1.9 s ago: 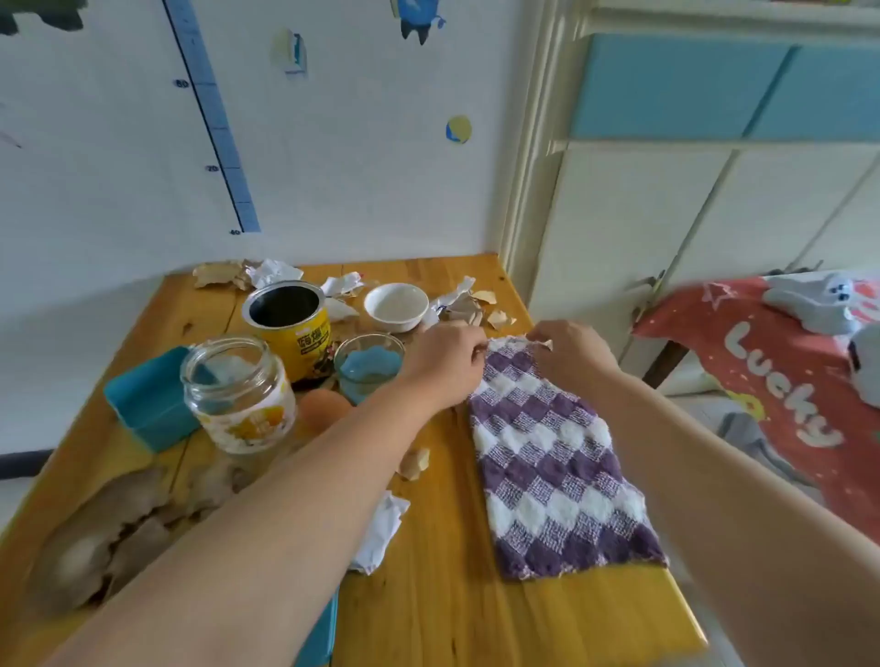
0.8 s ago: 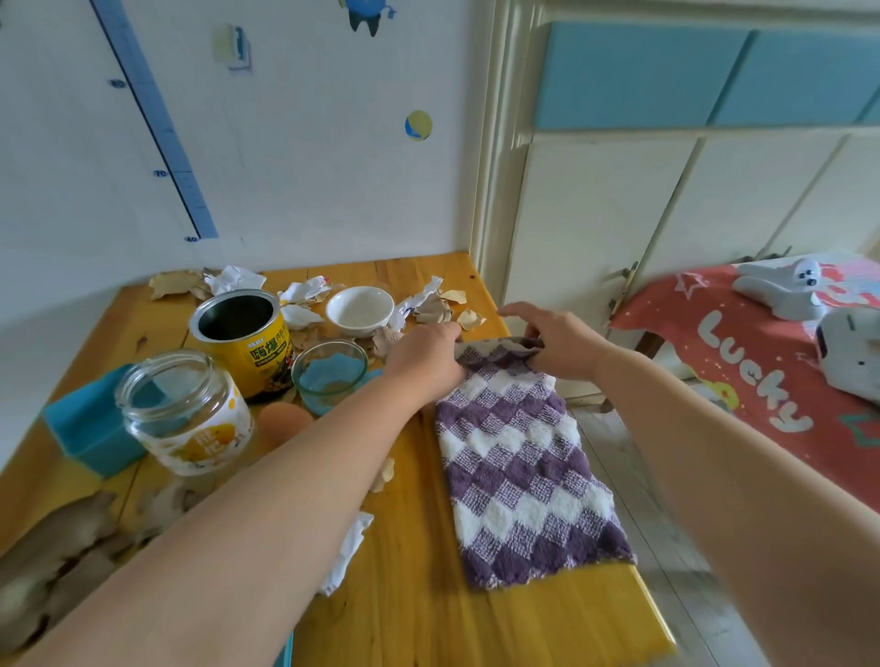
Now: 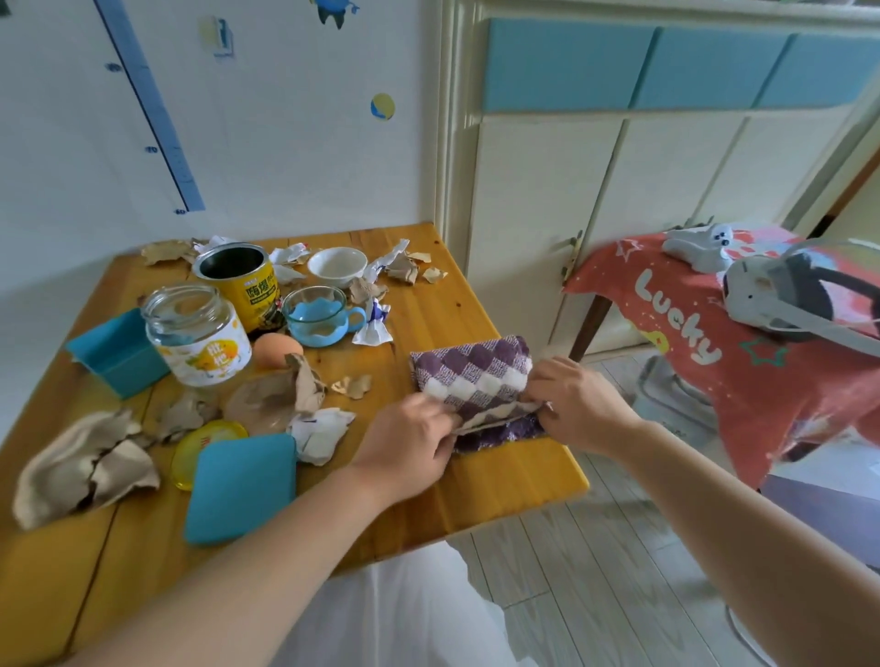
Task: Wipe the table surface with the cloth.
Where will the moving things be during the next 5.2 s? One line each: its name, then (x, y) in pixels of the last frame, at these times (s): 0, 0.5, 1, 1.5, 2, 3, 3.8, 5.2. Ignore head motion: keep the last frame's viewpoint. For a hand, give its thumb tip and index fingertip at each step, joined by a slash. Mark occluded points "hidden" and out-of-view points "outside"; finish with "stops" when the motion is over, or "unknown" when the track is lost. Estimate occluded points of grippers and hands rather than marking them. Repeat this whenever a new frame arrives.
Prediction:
purple and white checked cloth: (477, 389) (479, 397) (455, 400) (531, 418) (439, 479) (518, 366) (481, 309) (435, 264)
left hand: (456, 438)/(454, 438) (421, 409)/(419, 380) (391, 419)/(386, 380) (380, 402)/(375, 370) (356, 399)/(359, 376) (414, 416)/(390, 373) (444, 389)/(418, 338) (453, 366)/(426, 323)
right hand: (546, 409)/(531, 412) (427, 393)/(440, 351) (402, 382)/(404, 358) (497, 398)/(502, 381) (390, 452)/(389, 443) (496, 339)/(500, 331) (471, 281)/(471, 277) (439, 256)/(423, 251)

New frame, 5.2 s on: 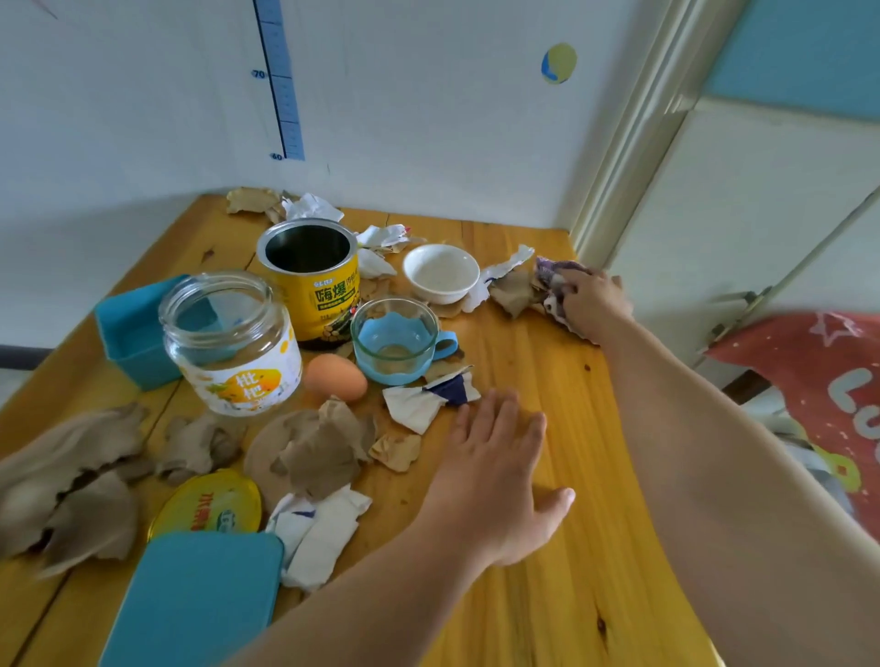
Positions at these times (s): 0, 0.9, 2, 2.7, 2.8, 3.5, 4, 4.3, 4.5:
purple and white checked cloth: (564, 294) (584, 378) (545, 401) (571, 345) (562, 337) (518, 269) (506, 287) (499, 304) (497, 241)
small white bowl: (441, 272) (441, 272) (441, 272) (441, 272) (441, 272) (441, 272) (415, 270) (391, 262) (392, 265)
blue square box: (143, 331) (143, 331) (143, 331) (143, 331) (143, 331) (164, 319) stops
large torn brown paper: (69, 484) (69, 484) (115, 487) (113, 467) stops
brown cardboard scrap: (514, 290) (478, 350) (467, 374) (423, 383) stops
left hand: (571, 480)/(544, 395) (552, 531)/(518, 432) (118, 396)/(91, 365) (6, 331)/(28, 333) (57, 327)/(50, 317) (181, 358)/(142, 272) (204, 351)/(127, 263) (57, 276)/(108, 259) (115, 251)/(145, 259)
right hand: (573, 285)/(552, 271) (561, 356)/(550, 335) (518, 376)/(510, 351) (582, 325)/(571, 300) (572, 321)/(561, 302) (507, 256)/(495, 244) (473, 287)/(456, 270) (488, 283)/(456, 279) (496, 215)/(477, 202)

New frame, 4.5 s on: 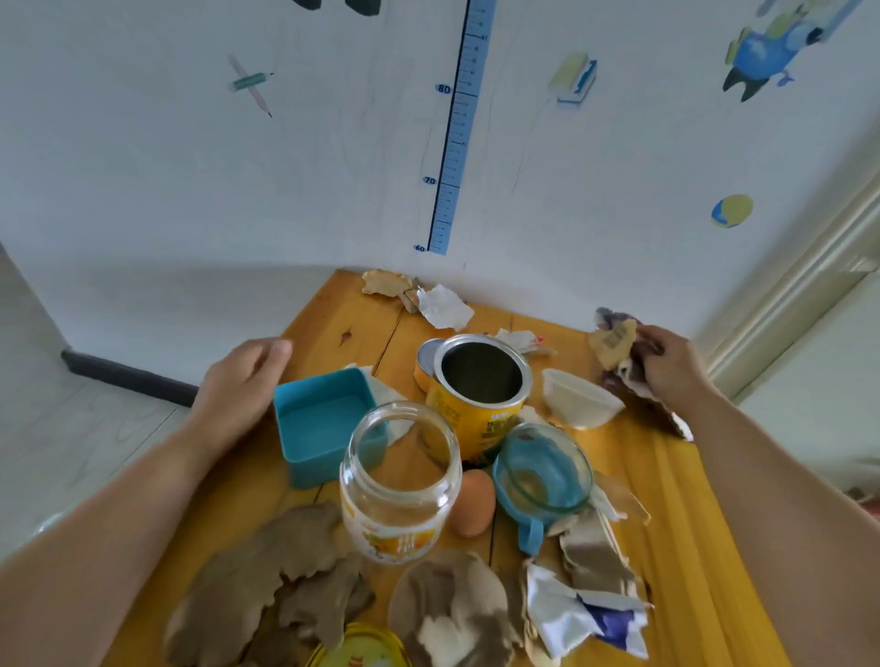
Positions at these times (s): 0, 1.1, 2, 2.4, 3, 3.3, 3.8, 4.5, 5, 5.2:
purple and white checked cloth: (639, 371) (542, 318) (396, 342) (401, 346) (482, 352) (442, 364) (597, 373) (486, 381) (666, 411) (664, 460)
small white bowl: (579, 399) (579, 399) (579, 399) (579, 399) (579, 399) (579, 399) (579, 399) (579, 399) (579, 399) (612, 451)
crumpled white paper: (444, 307) (444, 307) hidden hidden (536, 400) (527, 397) (512, 393) (433, 389) (439, 376) (439, 376)
left hand: (288, 338)/(304, 344) (360, 333)/(349, 305) (349, 317)/(353, 311) (348, 316)/(352, 335) (351, 319)/(351, 320) (353, 327)/(359, 325) (345, 348)/(351, 343) (340, 348)/(355, 346) (312, 343)/(326, 353) (308, 358)/(317, 368)
right hand: (642, 346)/(621, 328) (532, 306)/(511, 298) (392, 335)/(372, 326) (399, 332)/(375, 327) (466, 339)/(453, 325) (432, 364)/(410, 354) (586, 362)/(561, 346) (498, 390)/(467, 385) (655, 385)/(622, 362) (635, 435)/(609, 414)

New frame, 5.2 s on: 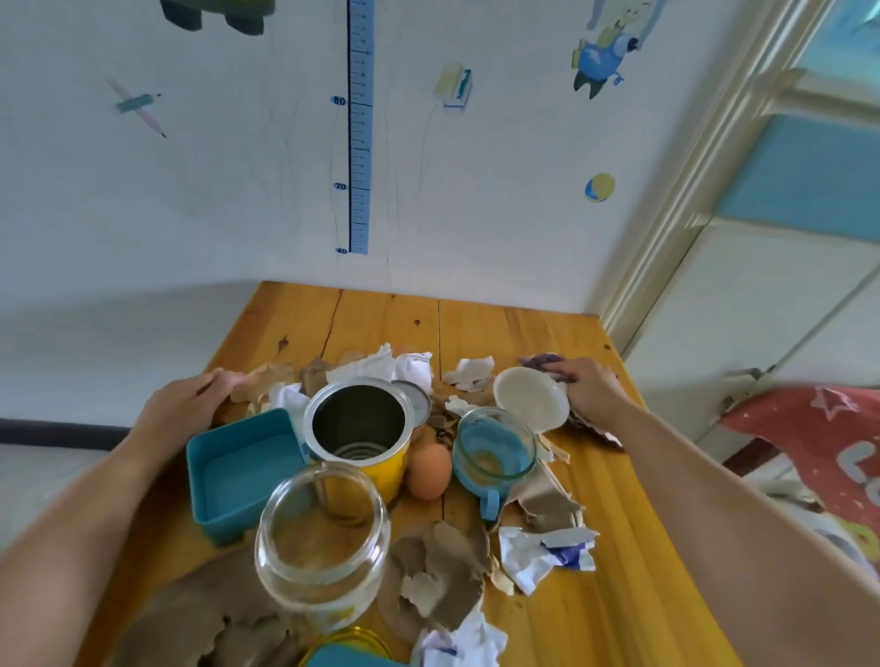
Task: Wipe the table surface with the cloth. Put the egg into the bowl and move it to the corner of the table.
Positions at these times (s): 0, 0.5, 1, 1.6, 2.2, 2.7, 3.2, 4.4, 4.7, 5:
purple and white checked cloth: (575, 399) (596, 416) (621, 511) (659, 552) stops
brown egg: (428, 470) (428, 470) (428, 470) hidden hidden (490, 425) (565, 387) (553, 408) (547, 407) (556, 380)
small white bowl: (531, 399) (523, 401) (523, 401) (523, 401) (523, 400) (542, 402) (559, 415) (553, 411) (542, 408) (553, 378)
left hand: (249, 368)/(259, 377) (214, 359)/(233, 363) (469, 436)/(467, 397) (477, 513)/(462, 443) (453, 478)/(443, 429) (499, 441)/(484, 372) (565, 412)/(578, 366) (637, 549)/(602, 486) (645, 560)/(606, 467) (628, 560)/(589, 537)
right hand: (551, 384)/(529, 371) (602, 399)/(581, 381) (607, 480)/(594, 456) (619, 424)/(607, 409) (559, 399)/(558, 406) (575, 410)/(576, 424) (580, 408)/(581, 430) (569, 405)/(559, 356) (527, 441)/(528, 370) (537, 399)/(553, 334)

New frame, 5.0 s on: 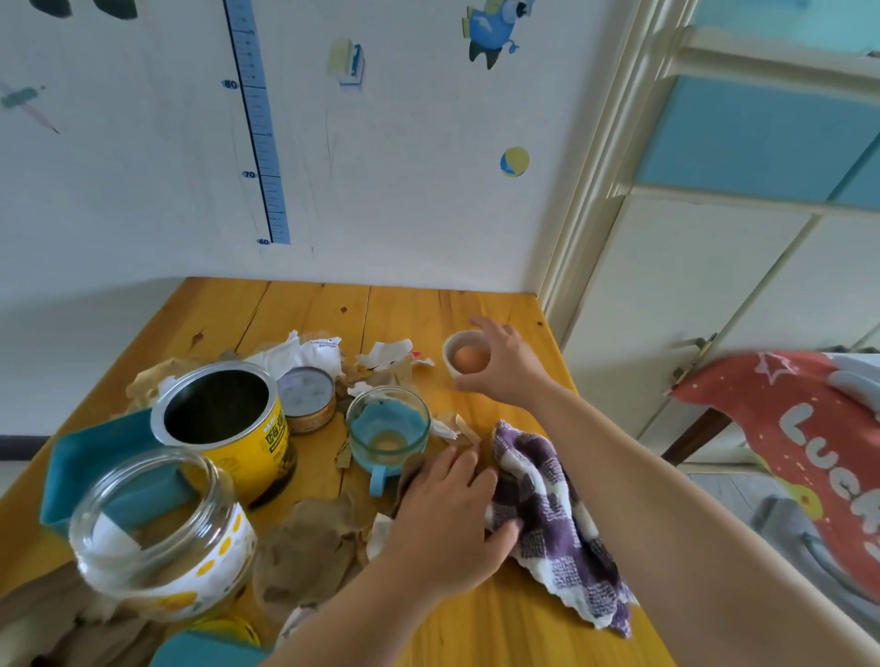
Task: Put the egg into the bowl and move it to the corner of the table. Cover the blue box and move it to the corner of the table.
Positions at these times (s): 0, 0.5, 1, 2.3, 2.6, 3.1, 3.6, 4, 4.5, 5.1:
brown egg: (470, 358) (495, 300) (493, 285) stops
small white bowl: (467, 356) (494, 300) (492, 287) (498, 291) stops
blue square box: (99, 468) (99, 468) (99, 468) (99, 468) (99, 468) (99, 468) (120, 466) (11, 442) outside outside
blue square lid: (206, 652) (206, 652) (206, 652) (206, 652) (206, 652) outside outside outside (192, 596) outside
left hand: (520, 531)/(493, 512) (525, 505)/(490, 482) (518, 487)/(485, 464) (478, 571)/(462, 537) (332, 657)/(323, 622) (63, 539)/outside (131, 522)/(86, 409) (30, 484)/outside outside outside/(91, 587)
right hand: (451, 378)/(469, 312) (467, 309)/(513, 271) (471, 301)/(509, 256) (468, 379)/(489, 342) (363, 519)/(378, 455) outside/(190, 637) outside/(173, 646) outside/(181, 655) outside/(112, 573) outside/(127, 632)

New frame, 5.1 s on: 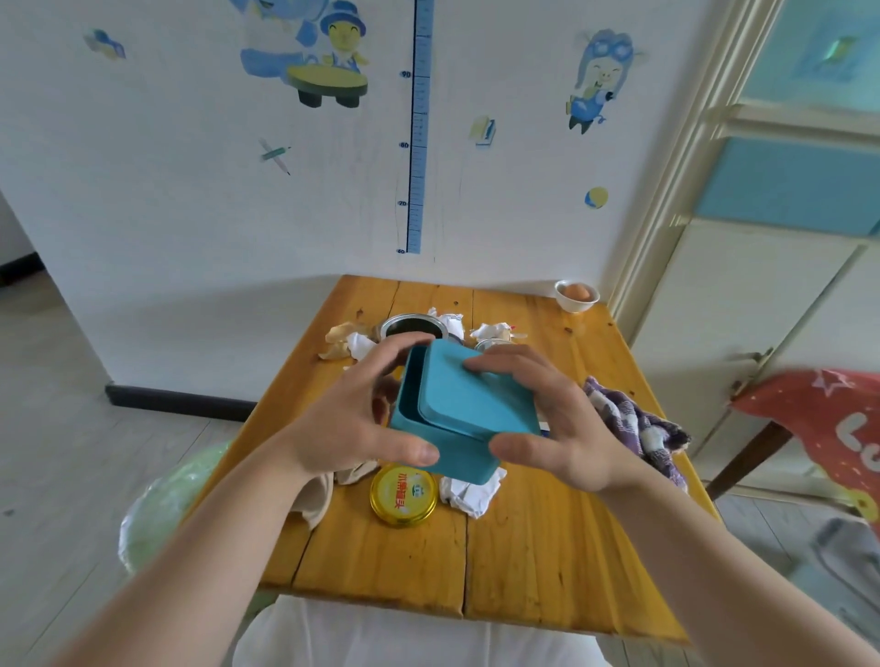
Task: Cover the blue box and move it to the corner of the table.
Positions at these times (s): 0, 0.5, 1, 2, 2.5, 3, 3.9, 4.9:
blue square box: (443, 419) (449, 426) (470, 388) (544, 421) (583, 359) (581, 312) (519, 296) (527, 287)
blue square lid: (476, 391) (460, 399) (483, 384) (543, 408) (582, 349) (581, 301) (521, 286) (528, 277)
left hand: (438, 454)/(448, 346) (446, 460)/(441, 316) (485, 458)/(485, 360) (527, 342)/(518, 370) (556, 314)/(554, 329) (600, 425)/(580, 407) (588, 404)/(578, 393) (580, 401)/(575, 393)
right hand: (485, 435)/(459, 365) (469, 447)/(441, 371) (524, 321)/(471, 350) (564, 357)/(559, 358) (549, 385)/(593, 330) (567, 317)/(593, 292) (527, 298)/(527, 286) (543, 311)/(547, 282)

